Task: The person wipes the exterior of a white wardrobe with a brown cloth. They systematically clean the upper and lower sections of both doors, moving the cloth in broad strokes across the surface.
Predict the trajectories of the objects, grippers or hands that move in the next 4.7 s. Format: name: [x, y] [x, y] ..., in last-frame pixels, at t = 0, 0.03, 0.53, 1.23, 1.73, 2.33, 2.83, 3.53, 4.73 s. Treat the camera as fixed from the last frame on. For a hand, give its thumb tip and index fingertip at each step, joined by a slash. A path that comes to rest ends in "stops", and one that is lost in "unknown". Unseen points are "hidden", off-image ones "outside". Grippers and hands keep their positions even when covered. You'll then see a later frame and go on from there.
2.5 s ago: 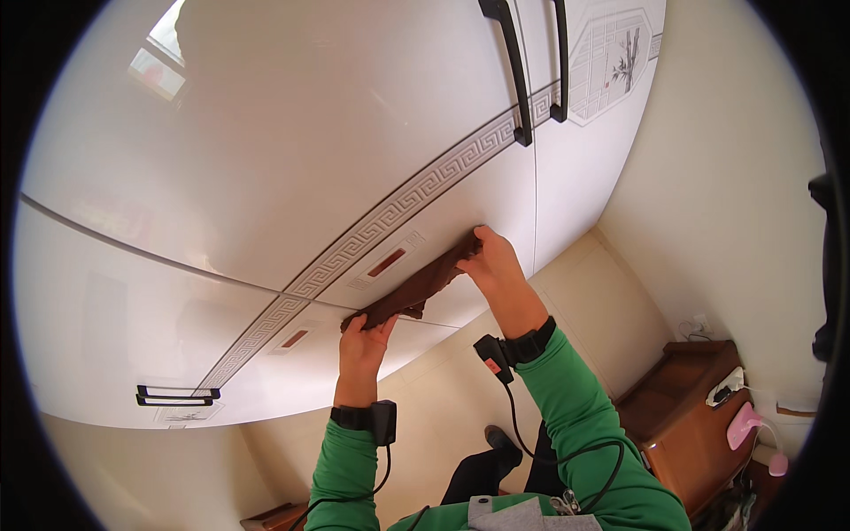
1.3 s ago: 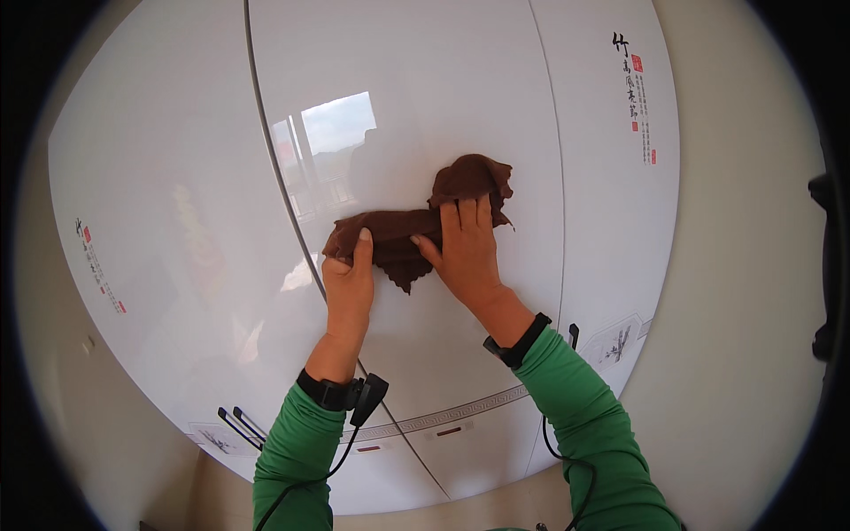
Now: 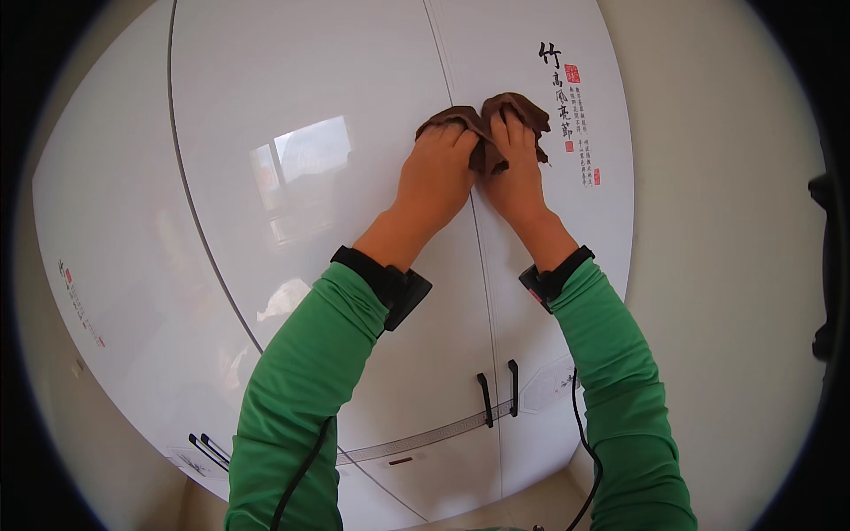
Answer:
brown cloth: [487, 129] [492, 144] [553, 279] [318, 219] [555, 28] [258, 53] outside [184, 249] [501, 202]
left hand: [467, 170]/[473, 147] [472, 191]/[479, 168] [498, 346]/[507, 335] [358, 382]/[359, 381] [257, 432]/[254, 434] [277, 463]/[275, 464] [241, 515]/[243, 516] [274, 509]/[277, 509] [277, 528]/[280, 529]
right hand: [486, 156]/[493, 109] [491, 179]/[499, 133] [552, 283]/[571, 256] [347, 220]/[318, 204] [518, 36]/[533, 44] [267, 63]/[263, 43] outside [204, 253]/[190, 247] [499, 222]/[512, 196]

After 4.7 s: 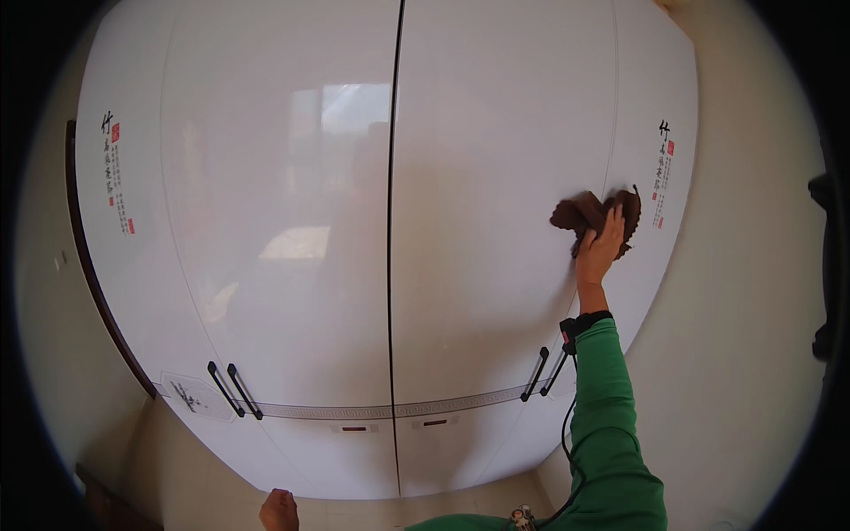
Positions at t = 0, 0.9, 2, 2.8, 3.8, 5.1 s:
brown cloth: [596, 216] [449, 132] [283, 189] [225, 141] [206, 301] outside
left hand: [290, 494]/[290, 495] [269, 526]/[267, 522] outside [234, 500]/[234, 501] [222, 451]/[219, 447] [177, 484]/[180, 485]
right hand: [590, 231]/[606, 215] [448, 147]/[452, 128] [301, 236]/[282, 220] [244, 183]/[226, 166] [234, 304]/[207, 301] [213, 18]/outside

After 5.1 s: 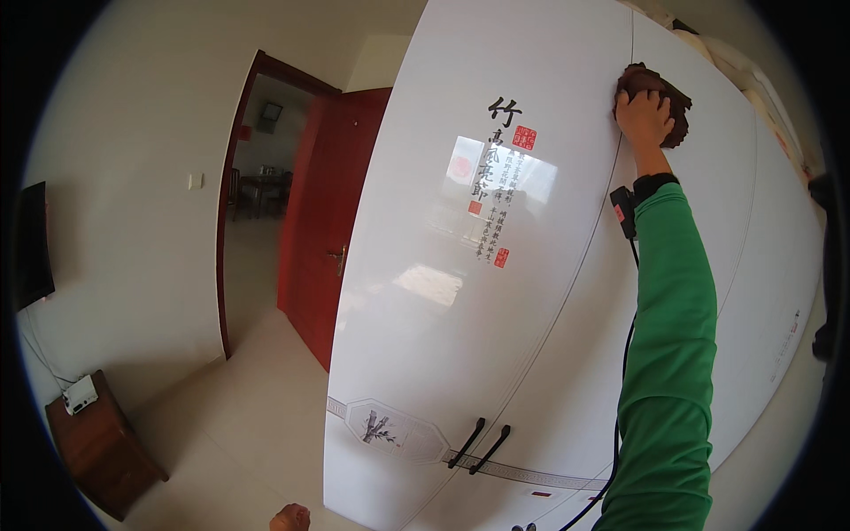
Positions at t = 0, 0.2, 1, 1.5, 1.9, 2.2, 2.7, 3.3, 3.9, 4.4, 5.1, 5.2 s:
brown cloth: [653, 101] [464, 127] [706, 168] [487, 97] [620, 80] [467, 84] [666, 108] [390, 255] [523, 108] [554, 159] [528, 230] [611, 162]
left hand: [307, 510]/[306, 511] [301, 512]/[300, 515] [298, 439]/[293, 428] [351, 273]/[331, 248] [372, 280]/[347, 251] [373, 283]/[351, 253] [379, 288]/[359, 259] [374, 290]/[358, 258] [365, 278]/[359, 261] [351, 271]/[361, 264] [346, 271]/[356, 270] [344, 271]/[355, 270]
right hand: [619, 94]/[635, 84] [457, 175]/[455, 145] [690, 167]/[706, 161] [498, 104]/[494, 83] [604, 73]/[609, 57] [481, 95]/[480, 79] [646, 89]/[656, 78] [399, 278]/[375, 262] [513, 157]/[512, 126] [570, 193]/[559, 151] [543, 266]/[522, 230] [600, 191]/[601, 157]

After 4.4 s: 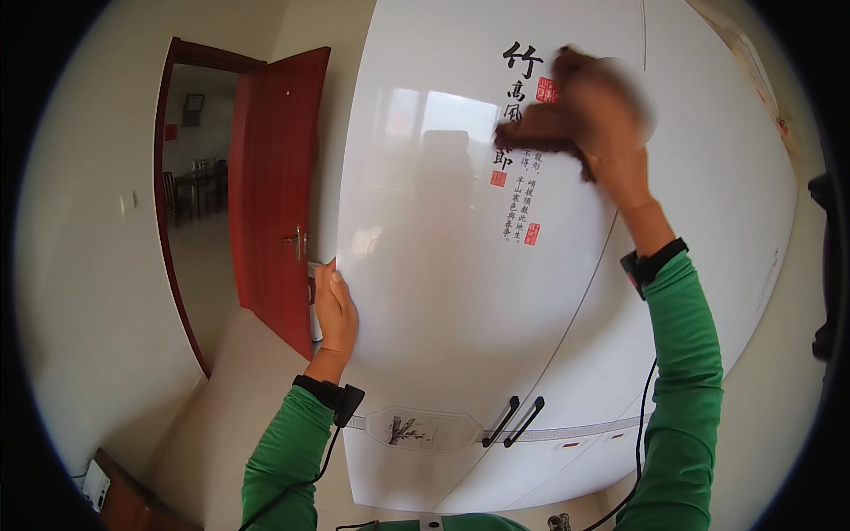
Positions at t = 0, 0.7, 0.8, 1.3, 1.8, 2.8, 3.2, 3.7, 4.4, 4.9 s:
brown cloth: [564, 113] [544, 196] [630, 120] [528, 343] [578, 324] [529, 351] [623, 389] [596, 359] [605, 370] [597, 380]
left hand: [335, 274]/[342, 261] [329, 276]/[337, 269] [326, 276]/[336, 269] [321, 276]/[331, 280] [317, 276]/[326, 278] [311, 273]/[316, 286] [306, 273]/[312, 278] [296, 271]/[294, 263] [294, 272]/[294, 267] [294, 271]/[296, 271]
right hand: [582, 151]/[573, 105] [561, 233]/[541, 198] [617, 149]/[620, 114] [542, 352]/[526, 345] [574, 342]/[577, 320] [539, 370]/[534, 363] [630, 376]/[632, 370] [591, 363]/[609, 341] [596, 380]/[609, 356] [594, 388]/[603, 364]

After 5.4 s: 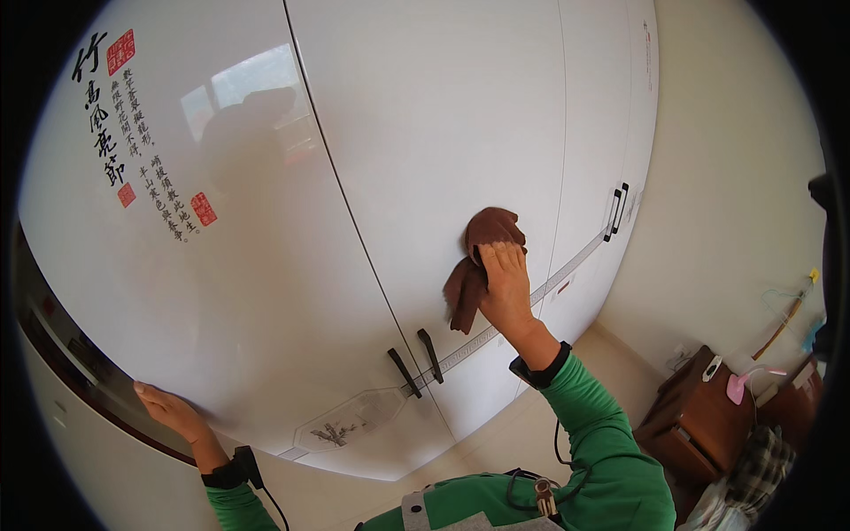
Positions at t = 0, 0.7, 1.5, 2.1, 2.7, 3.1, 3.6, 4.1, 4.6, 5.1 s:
brown cloth: [483, 260] [466, 303] [404, 120] [471, 345] [531, 298] [544, 248] [489, 26] [548, 279] [458, 145] [542, 267]
left hand: [139, 385]/[150, 376] [133, 387]/[154, 387] [133, 382]/[156, 389] [132, 387]/[136, 376] [131, 389]/[137, 377] [134, 389]/[131, 377] [132, 389]/[128, 380] [137, 388]/[133, 377] stops
right hand: [485, 273]/[479, 243] [452, 312]/[462, 288] [403, 117]/[410, 62] [464, 356]/[469, 332] [524, 292]/[526, 283] [531, 239]/[537, 227] [482, 43]/[489, 8] [543, 274]/[548, 261] [437, 172]/[452, 124] [525, 264]/[544, 249]

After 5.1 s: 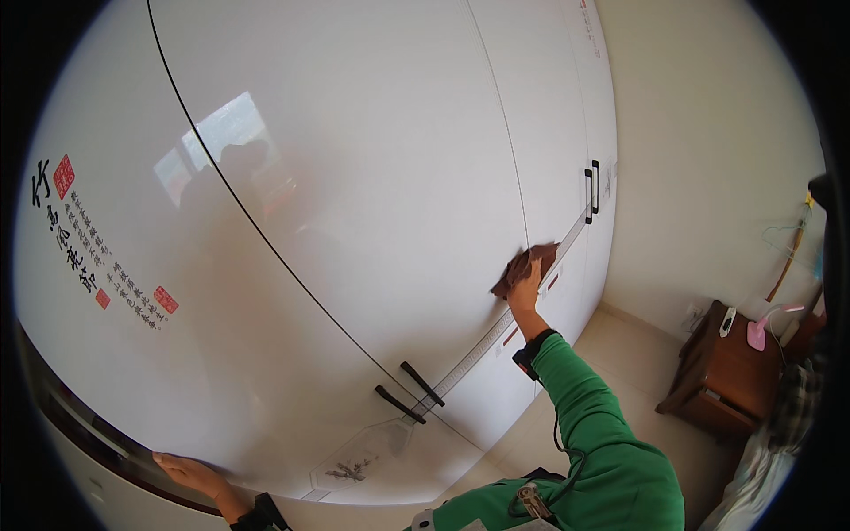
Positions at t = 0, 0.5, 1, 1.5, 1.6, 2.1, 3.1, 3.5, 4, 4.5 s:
brown cloth: [525, 268] [359, 282] [506, 321] [368, 268] [338, 235] [360, 89] [217, 298] [228, 345] [207, 369] [211, 372]
left hand: [157, 455]/[156, 443] [158, 456]/[155, 444] [159, 456]/[159, 445] [158, 454]/[158, 443] [159, 453]/[156, 441] [160, 452]/[158, 437] [164, 451]/[165, 436] [218, 453]/[200, 441] [239, 411]/[229, 399] [193, 404]/[166, 381]
right hand: [506, 269]/[522, 249] [368, 315]/[344, 289] [488, 316]/[497, 308] [361, 299]/[346, 268] [353, 257]/[326, 236] [356, 120]/[340, 79] [235, 316]/[191, 308] [246, 369]/[220, 369] [242, 377]/[199, 375] [219, 331]/[197, 321]

